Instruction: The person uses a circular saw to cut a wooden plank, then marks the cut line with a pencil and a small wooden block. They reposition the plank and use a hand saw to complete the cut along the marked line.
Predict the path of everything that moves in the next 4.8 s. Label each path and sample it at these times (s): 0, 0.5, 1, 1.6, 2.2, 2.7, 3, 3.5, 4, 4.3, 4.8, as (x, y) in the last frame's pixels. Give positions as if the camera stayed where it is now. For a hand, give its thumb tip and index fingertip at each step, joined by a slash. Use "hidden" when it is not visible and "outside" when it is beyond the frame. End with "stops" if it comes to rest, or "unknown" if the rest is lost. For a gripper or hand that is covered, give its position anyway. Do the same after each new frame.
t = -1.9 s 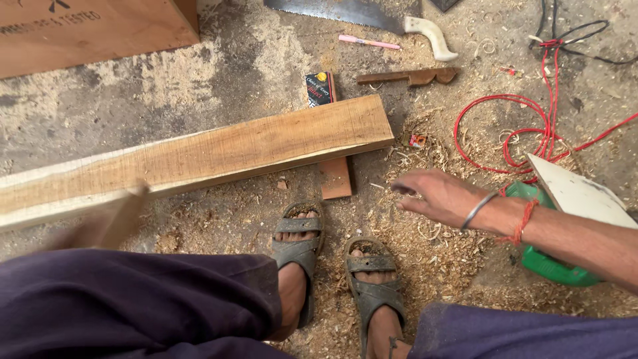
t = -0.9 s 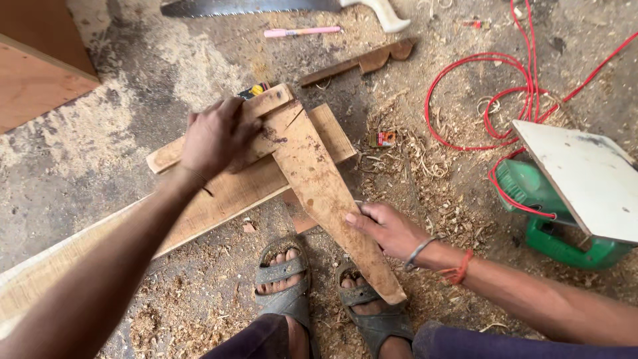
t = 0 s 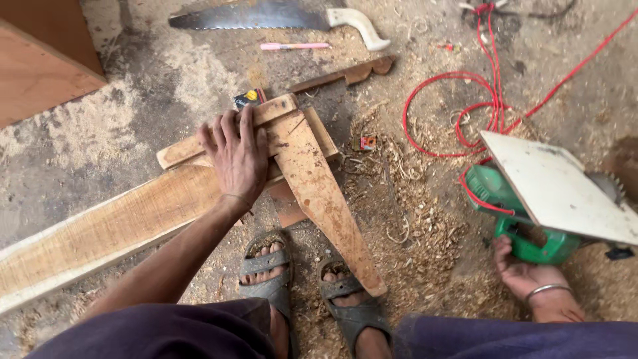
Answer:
green circular saw with white base plate: (543, 199) (550, 174) (511, 133) (456, 145) (352, 174) (333, 183) (331, 185) (330, 180) (376, 173) (359, 181) (343, 184)
left hand: (263, 130)/(245, 106) (258, 130)/(250, 100) (262, 131)/(251, 103) (299, 147)/(275, 106) (296, 142)/(278, 103) (300, 141)/(281, 103) (299, 141)/(281, 103) (298, 143)/(280, 104) stops
right hand: (525, 225)/(498, 222) (584, 218)/(567, 209) (589, 128)/(581, 138) (542, 91)/(523, 105) (457, 152)/(450, 152) (434, 158)/(432, 166) (429, 155)/(429, 168) (425, 149)/(425, 160) (470, 153)/(465, 157) (453, 162)/(447, 162) (435, 162)/(433, 172)

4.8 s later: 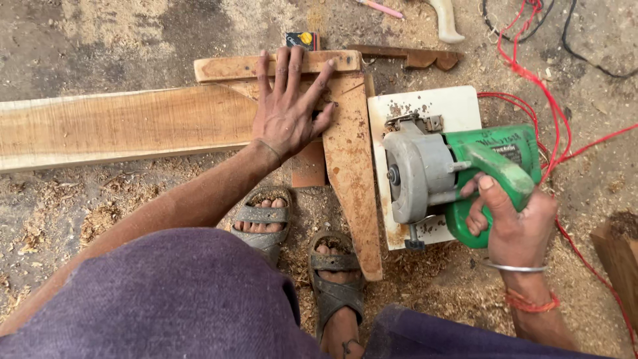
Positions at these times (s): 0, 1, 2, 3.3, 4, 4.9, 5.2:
green circular saw with white base plate: (447, 168) (441, 150) (438, 136) (435, 120) (434, 103) (432, 73) (421, 49)
right hand: (482, 176)/(471, 184) (475, 155)/(469, 173) (473, 133)/(467, 153) (470, 110)/(466, 135) (469, 89)/(464, 112) (463, 48)/(459, 71) (451, 4)/(456, 33)

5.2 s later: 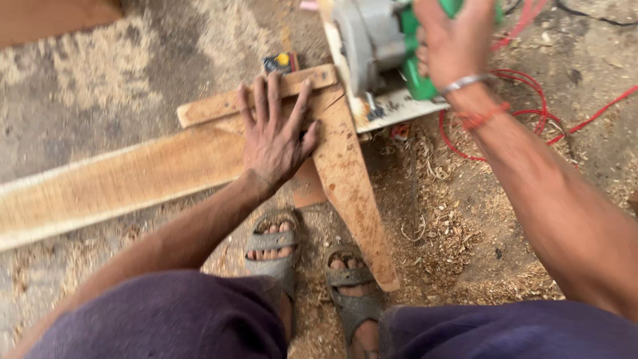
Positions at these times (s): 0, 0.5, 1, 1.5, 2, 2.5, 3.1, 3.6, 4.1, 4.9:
wooden L-shaped square guide: (335, 140) (335, 140) (335, 140) (335, 140) (335, 140) (330, 139) (327, 139) (327, 162) (325, 160) (325, 139)
green circular saw with white base plate: (399, 45) (467, 31) (608, 105) (613, 187) (564, 223) (551, 229) stops
left hand: (316, 125)/(305, 80) (315, 125)/(302, 78) (315, 123)/(304, 75) (315, 125)/(302, 77) (304, 123)/(297, 79) (292, 127)/(276, 83) (290, 136)/(267, 96) (296, 153)/(274, 126) (293, 148)/(271, 119) (271, 110)/(252, 91)
right hand: outside/(429, 23) outside outside outside (524, 243)/(518, 236) (468, 261)/(459, 260) (359, 119)/(361, 114) (371, 137)/(371, 146) (367, 127)/(364, 132) (381, 186)/(378, 181)

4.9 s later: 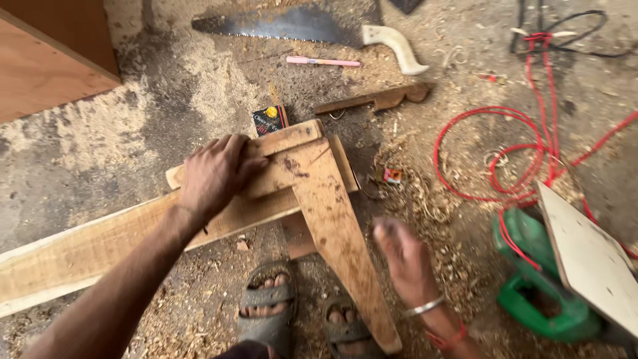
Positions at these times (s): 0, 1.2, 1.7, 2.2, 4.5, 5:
wooden L-shaped square guide: (317, 187) outside stops
long wooden plank: (159, 229) (159, 229) (172, 224) (163, 232) (212, 230) (197, 221)
right hand: (377, 232)/(375, 224) (375, 176)/(370, 177) (343, 145)/(355, 145) (340, 124)/(347, 141) (389, 154)/(371, 160) (398, 89)/(387, 99)

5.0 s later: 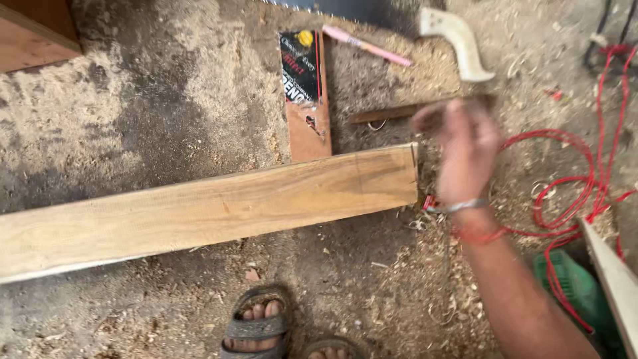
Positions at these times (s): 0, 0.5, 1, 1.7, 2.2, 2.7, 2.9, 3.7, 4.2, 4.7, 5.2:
long wooden plank: (197, 234) (179, 216) (155, 194) stops
hand saw with white handle: (384, 12) outside outside (522, 329) outside outside outside outside (501, 319) (495, 243) (476, 214)
right hand: (464, 103)/(444, 111) (442, 47)/(462, 22) (492, 230)/(498, 226) (436, 308)/(430, 292) (446, 327)/(434, 310) (470, 326)/(449, 317) (454, 274)/(440, 289) (476, 342)/(463, 350) (453, 298)/(436, 306) (434, 243)/(415, 254) (432, 232)/(414, 249)

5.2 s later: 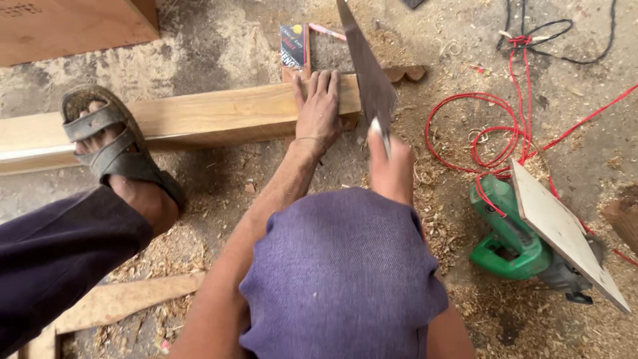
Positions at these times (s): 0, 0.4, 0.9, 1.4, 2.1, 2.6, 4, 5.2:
hand saw with white handle: (373, 80) (392, 179) (388, 187) (378, 195) (379, 219) (386, 205) (372, 140) (363, 101)
left hand: (341, 121)/(333, 68) (335, 121)/(333, 69) (339, 126)/(332, 72) (338, 128)/(329, 73) (337, 129)/(328, 72) (329, 123)/(329, 71) stops
right hand: (384, 157)/(376, 181) (415, 254)/(407, 270) (409, 273)/(403, 284) (381, 244)/(386, 232) (387, 277)/(390, 267) (398, 265)/(392, 274) (382, 202)/(375, 212) (369, 177)/(366, 190)

